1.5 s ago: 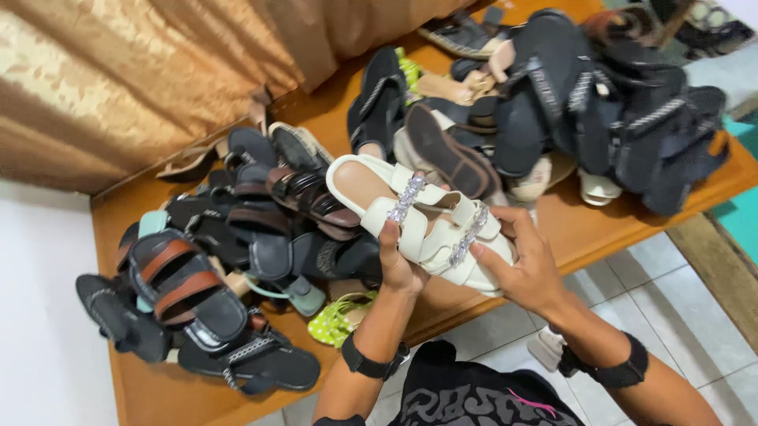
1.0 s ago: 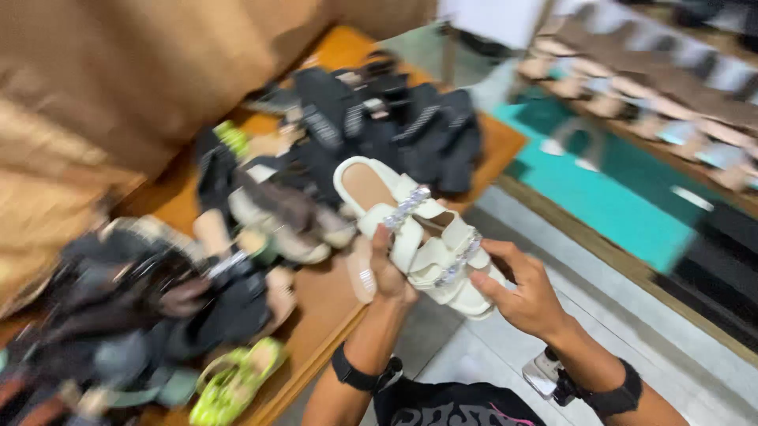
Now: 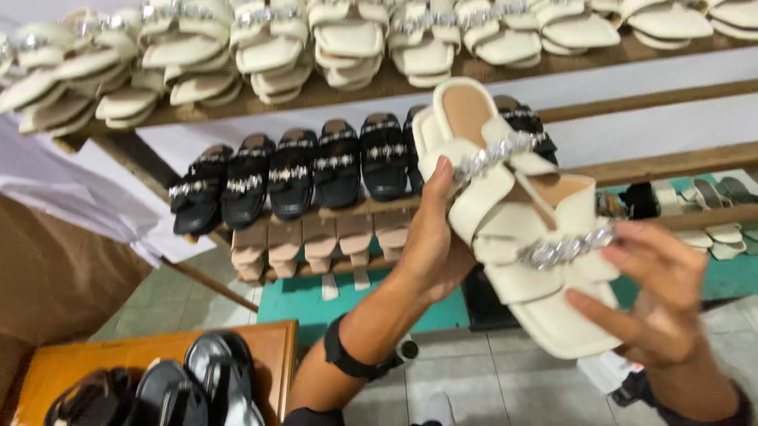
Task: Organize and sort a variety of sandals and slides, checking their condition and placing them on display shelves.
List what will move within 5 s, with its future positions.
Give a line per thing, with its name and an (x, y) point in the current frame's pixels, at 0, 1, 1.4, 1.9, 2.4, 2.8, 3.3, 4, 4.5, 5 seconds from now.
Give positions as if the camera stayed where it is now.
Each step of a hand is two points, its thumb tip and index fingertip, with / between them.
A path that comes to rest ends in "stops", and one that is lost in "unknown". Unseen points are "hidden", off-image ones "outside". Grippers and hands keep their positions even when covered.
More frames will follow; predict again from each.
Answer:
nested pair of cream rhinestone sandals: (521, 219) outside outside outside outside outside outside hidden hidden hidden
left hand: (442, 163)/(496, 162) (334, 12)/outside (345, 14)/outside (352, 18)/outside (346, 27)/outside (347, 34)/outside (338, 45)/(326, 2) outside outside unknown
right hand: (563, 303)/(566, 296) outside (433, 9)/outside (416, 10)/outside outside (421, 5)/outside (413, 34)/outside (434, 271)/(425, 262) outside outside

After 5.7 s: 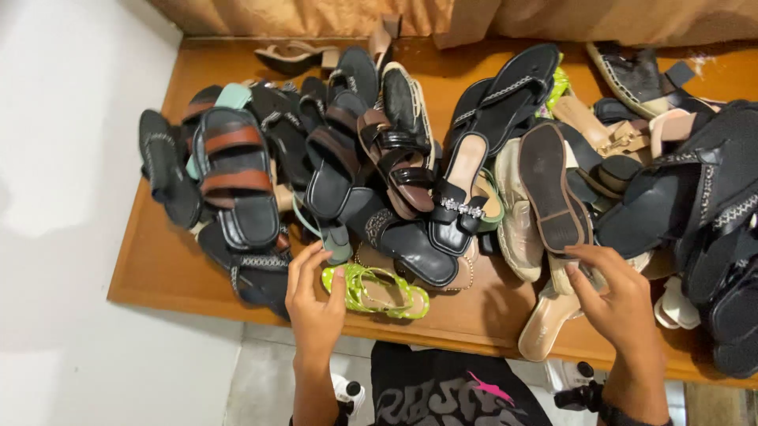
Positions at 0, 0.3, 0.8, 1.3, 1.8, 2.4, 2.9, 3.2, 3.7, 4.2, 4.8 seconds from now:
black flip-flop with patterned strap: (669, 189) (669, 189) (669, 189) (669, 189) (669, 189) (664, 177) (643, 174) (615, 173) (495, 177) (504, 171) (523, 168)
stack of black flip-flops: (725, 207) (725, 207) (725, 207) (725, 207) (725, 207) (725, 207) (725, 207) (725, 207) (741, 200) (746, 180) outside
left hand: (339, 265)/(329, 248) (351, 227)/(345, 210) (395, 218)/(396, 202) (570, 270)/(574, 257) (742, 275)/(744, 248) (733, 237)/(686, 179) (734, 233)/(678, 193) (749, 238)/(675, 205) (581, 224)/(523, 202) (553, 211)/(504, 174) (598, 207)/(572, 158)
right hand: (571, 263)/(574, 245) (570, 270)/(576, 257) (598, 322)/(610, 308) outside outside outside outside outside outside (687, 238)/outside outside

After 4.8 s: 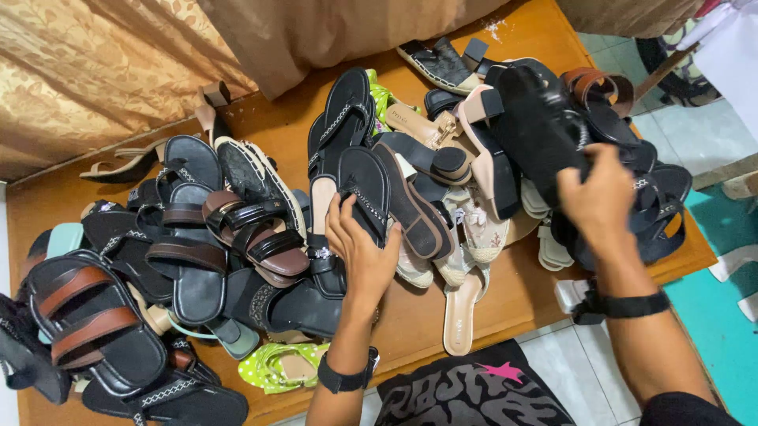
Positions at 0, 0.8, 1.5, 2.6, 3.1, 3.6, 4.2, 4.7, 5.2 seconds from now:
black flip-flop with patterned strap: (362, 195) (363, 177) stops
stack of black flip-flops: (545, 128) (538, 141) (288, 229) (301, 213) stops
cream rhinestone slide sandal: hidden hidden (509, 136) (516, 112) (529, 102) (494, 105) (391, 196) (367, 260) (357, 281)
cream rhinestone slide sandal: hidden hidden (515, 139) (512, 106) (525, 96) (491, 97) (449, 230) (443, 272) (529, 227)
left hand: (397, 228)/(350, 197) (338, 258)/(318, 244) (302, 289)/(263, 277) (460, 210)/(446, 191) (451, 204)/(438, 188) (455, 199)/(440, 175) (391, 206)/(376, 191) (302, 271)/(318, 207) (256, 273)/(290, 231)
right hand: (571, 169)/(592, 147) (532, 196)/(574, 163) (358, 296)/(339, 256) (520, 163)/(546, 116) (529, 162)/(563, 115) (521, 169)/(530, 129) (476, 231)/(449, 221) (476, 277)/(449, 243) (590, 237)/(558, 210)

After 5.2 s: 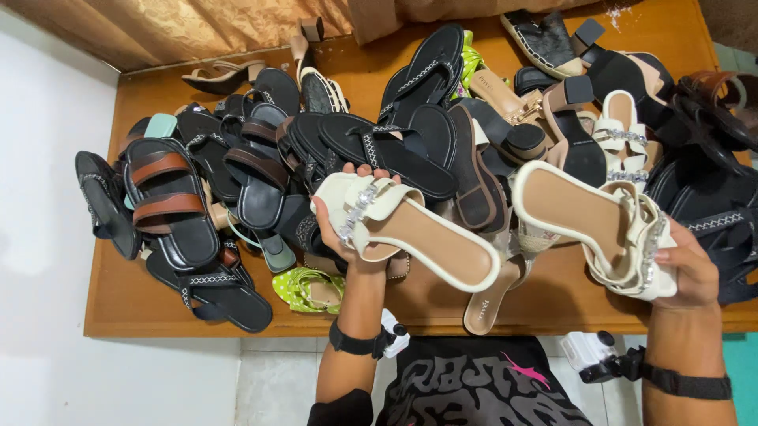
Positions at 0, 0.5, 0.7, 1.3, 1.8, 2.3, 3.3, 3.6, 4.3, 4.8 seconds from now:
cream rhinestone slide sandal: (403, 227) (399, 227) (426, 237) (355, 241) (414, 241) (470, 254) (458, 242) (449, 243) (439, 238) (414, 234)
cream rhinestone slide sandal: (592, 227) (544, 242) (533, 259) (541, 225) (548, 258) (535, 257) (459, 186) (447, 189) (433, 187) (405, 183)
cream rhinestone slide sandal: (623, 154) (623, 154) (623, 154) (623, 154) (623, 154) (623, 154) (623, 154) (612, 160) (659, 162) (543, 137)
cream rhinestone slide sandal: (619, 130) (619, 130) (619, 130) (619, 130) (619, 130) (619, 130) (619, 130) (612, 136) (656, 143) (516, 119)
left hand: (311, 198)/(350, 167) (312, 206)/(341, 174) (357, 221)/(368, 187) (284, 235)/(289, 209) (356, 228)/(355, 196) (381, 245)/(428, 210) (442, 234)/(444, 216) (430, 234)/(432, 218) (420, 230)/(423, 213) (401, 228)/(404, 211)
right hand: (660, 254)/(631, 218) (604, 260)/(585, 223) (565, 261)/(548, 227) (589, 245)/(581, 220) (582, 259)/(566, 232) (565, 229)/(546, 226) (598, 194)/(594, 189) (589, 202)/(619, 177) (654, 193)/(673, 186) (591, 183)/(595, 161)

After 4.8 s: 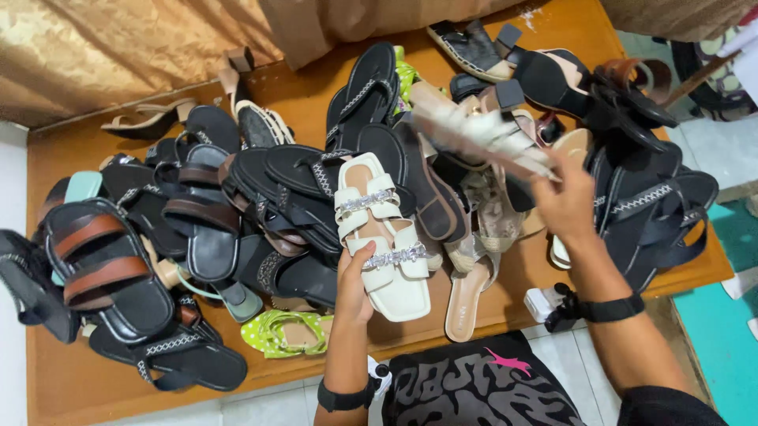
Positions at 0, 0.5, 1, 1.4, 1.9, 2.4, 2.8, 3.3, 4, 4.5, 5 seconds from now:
cream rhinestone slide sandal: (386, 251) (381, 252) (382, 253) (382, 252) (383, 251) (389, 250) (390, 250) (394, 251) (388, 242) (408, 250) (565, 272)
cream rhinestone slide sandal: (368, 201) (361, 202) (364, 203) (362, 201) (363, 200) (369, 199) (371, 199) (375, 200) (369, 198) (388, 201) (572, 215)
cream rhinestone slide sandal: (491, 140) (448, 180) (451, 177) (456, 183) (469, 185) (463, 186) (466, 191) (505, 213) (488, 158) (434, 189) (434, 189)
cream rhinestone slide sandal: (464, 125) (411, 150) (411, 155) (425, 151) (440, 148) (442, 147) (446, 149) (455, 180) stops
left hand: (371, 246)/(371, 229) (365, 247)/(365, 229) (367, 247)/(366, 230) (367, 247)/(367, 230) (368, 245)/(367, 229) (372, 245)/(372, 227) (376, 244)/(375, 225) (377, 244)/(377, 226) (388, 245)/(371, 221) (398, 251)/(392, 229) (551, 268)/(549, 240)
right hand: (541, 177)/(540, 156) (473, 220)/(472, 200) (485, 193)/(502, 173) (484, 202)/(492, 203) (499, 204)/(497, 199) (485, 212)/(489, 217) (489, 217)/(484, 221) (548, 238)/(537, 236) (545, 187)/(545, 178) (496, 221)/(504, 199) (593, 323)/(621, 273)

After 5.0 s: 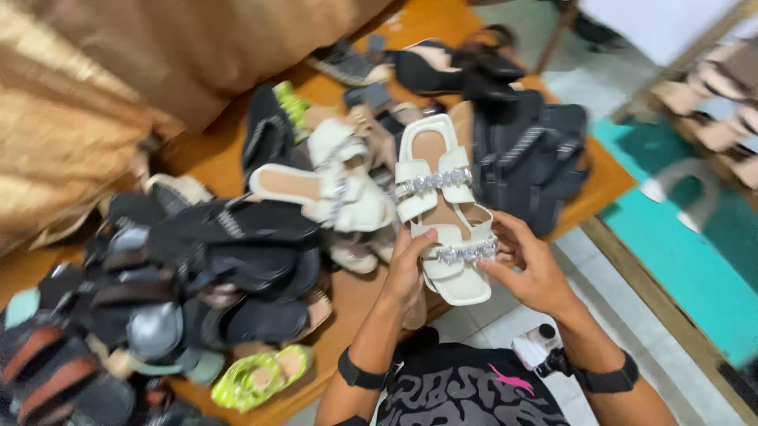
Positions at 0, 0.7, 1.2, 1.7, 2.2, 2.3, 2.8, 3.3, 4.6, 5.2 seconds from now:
cream rhinestone slide sandal: (448, 231) outside outside hidden hidden hidden hidden hidden hidden hidden
cream rhinestone slide sandal: (435, 180) outside hidden hidden hidden hidden hidden hidden hidden hidden
left hand: (432, 232)/(430, 207) outside outside unknown
right hand: (483, 266)/(492, 214) outside outside unknown

